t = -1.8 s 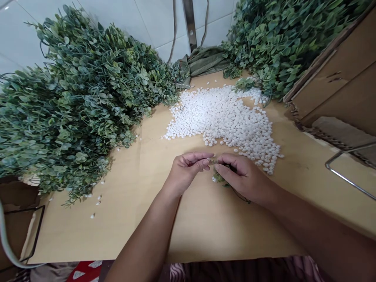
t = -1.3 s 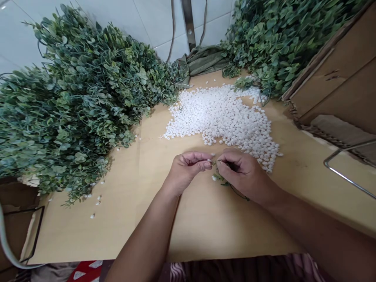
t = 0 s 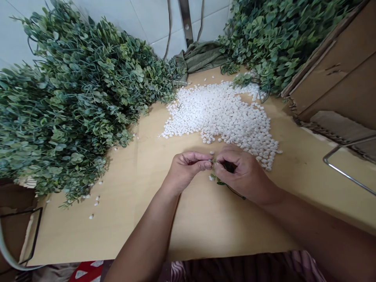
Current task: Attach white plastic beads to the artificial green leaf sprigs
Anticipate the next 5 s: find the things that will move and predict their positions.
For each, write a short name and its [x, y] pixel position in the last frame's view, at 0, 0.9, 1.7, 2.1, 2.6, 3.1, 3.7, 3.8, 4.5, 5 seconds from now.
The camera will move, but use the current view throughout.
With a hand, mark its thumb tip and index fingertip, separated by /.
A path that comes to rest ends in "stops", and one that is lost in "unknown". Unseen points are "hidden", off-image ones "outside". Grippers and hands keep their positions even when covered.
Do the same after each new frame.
green leaf sprig with white beads: [220, 173] [219, 173] [217, 173] [217, 173] [217, 165] [215, 163] [232, 187] [231, 191] [244, 187] [235, 184]
white plastic bead: [211, 161] [212, 160] hidden hidden [216, 153] [217, 155] hidden hidden hidden hidden
left hand: [217, 164]/[211, 159] [216, 162]/[211, 157] [216, 159]/[211, 156] [217, 163]/[211, 160] [208, 156]/[208, 150] [208, 153]/[204, 155] [211, 158]/[207, 158] [213, 159]/[209, 159] [209, 154]/[216, 157] [213, 154]/[211, 155]
right hand: [218, 163]/[222, 174] [218, 165]/[222, 175] [216, 162]/[214, 172] [214, 163]/[216, 173] [215, 156]/[213, 159] [217, 159]/[214, 161] [208, 165]/[219, 162] [206, 167]/[210, 160] [219, 157]/[221, 164] [217, 158]/[216, 166]

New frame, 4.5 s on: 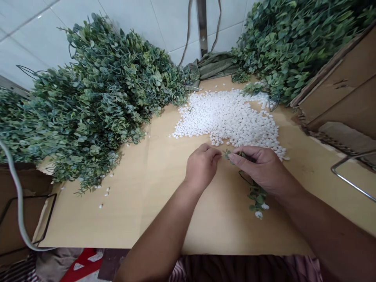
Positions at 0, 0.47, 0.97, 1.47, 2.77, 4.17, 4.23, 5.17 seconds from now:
green leaf sprig with white beads: [251, 186] [242, 183] [241, 181] [241, 183] stops
left hand: [217, 156]/[224, 158] [223, 155]/[220, 155] [226, 160]/[221, 158] [223, 157]/[219, 153] [226, 158]/[221, 154] [229, 161]/[220, 158] stops

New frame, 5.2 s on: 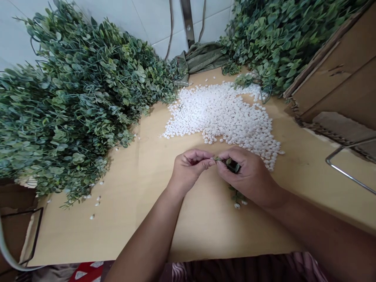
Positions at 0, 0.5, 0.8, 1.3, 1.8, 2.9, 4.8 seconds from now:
left hand: [221, 163]/[213, 158] [218, 160]/[214, 157] [219, 159]/[216, 156] [221, 160]/[218, 156] [218, 157]/[218, 154] [220, 158]/[218, 157] [168, 101]/[166, 100]

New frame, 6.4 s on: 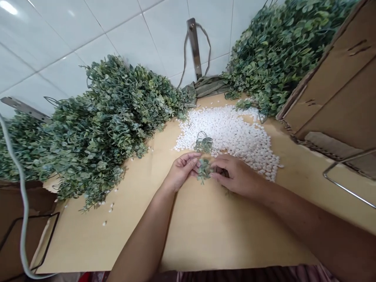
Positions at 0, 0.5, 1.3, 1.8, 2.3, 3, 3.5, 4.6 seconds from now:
green leaf sprig with branching stem: [206, 170] [214, 176] [223, 205] [227, 204] [212, 189] [208, 180] [214, 186] [216, 181]
left hand: [201, 160]/[202, 157] [211, 175]/[212, 168] [217, 167]/[211, 169] [221, 196]/[219, 190] [206, 176]/[203, 178] [180, 152]/[181, 152] [210, 166]/[208, 164] [214, 168]/[209, 165]
right hand: [213, 174]/[211, 175] [214, 172]/[216, 174] [212, 165]/[212, 171] [217, 168]/[217, 173] [215, 175]/[215, 180] [214, 172]/[217, 180] [214, 170]/[225, 179] [215, 169]/[217, 177]

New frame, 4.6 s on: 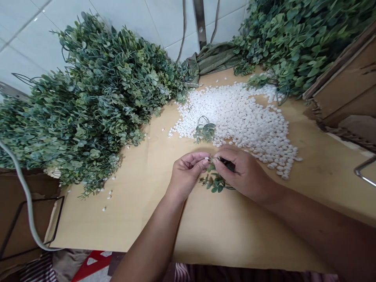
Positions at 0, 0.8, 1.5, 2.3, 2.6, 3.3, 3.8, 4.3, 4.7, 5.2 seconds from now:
white plastic bead: [207, 159] [209, 160] [214, 150] [220, 162] [220, 162] [218, 160] [222, 161] [225, 165] [228, 165] [228, 167]
white plastic bead: hidden hidden hidden hidden hidden hidden [195, 159] [199, 166] [203, 166] [203, 166]
left hand: [214, 160]/[209, 157] [214, 162]/[209, 157] [209, 171]/[209, 160] [213, 165]/[208, 163] [205, 160]/[205, 157] [184, 140]/[185, 138] [200, 158]/[194, 154] [208, 168]/[202, 165] [210, 170]/[204, 164] [211, 169]/[205, 163]
right hand: [216, 161]/[218, 170] [216, 162]/[220, 171] [216, 154]/[216, 162] [210, 165]/[214, 171] [212, 165]/[208, 165] [211, 163]/[210, 167] [208, 165]/[209, 172] [209, 168]/[210, 173] [213, 166]/[214, 170] [213, 166]/[215, 170]

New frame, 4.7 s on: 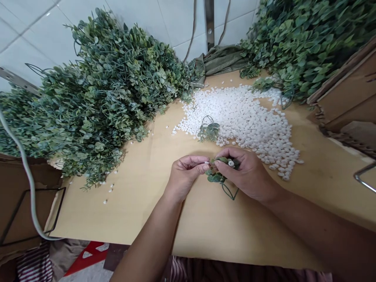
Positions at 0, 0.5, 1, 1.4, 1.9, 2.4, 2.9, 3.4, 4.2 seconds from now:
green leaf sprig with branching stem: [220, 173] [219, 174] [219, 175] [218, 175] [217, 176] [225, 165] [215, 181] [214, 170] [221, 166]
white plastic bead: [231, 163] [231, 165] [232, 166] [230, 168] [229, 168] [237, 152] [226, 192] hidden hidden
left hand: [214, 167]/[207, 162] [215, 165]/[209, 160] [216, 164]/[209, 160] [217, 164]/[210, 161] [218, 166]/[212, 164] [209, 161]/[211, 158] [218, 167]/[217, 159] [216, 163]/[204, 160] [188, 137]/[191, 133]
right hand: [216, 163]/[217, 167] [216, 164]/[218, 168] [214, 163]/[218, 169] [217, 164]/[218, 170] [214, 165]/[217, 171] [217, 154]/[220, 154] [219, 180]/[227, 190] [211, 167]/[213, 162] [218, 159]/[222, 165]

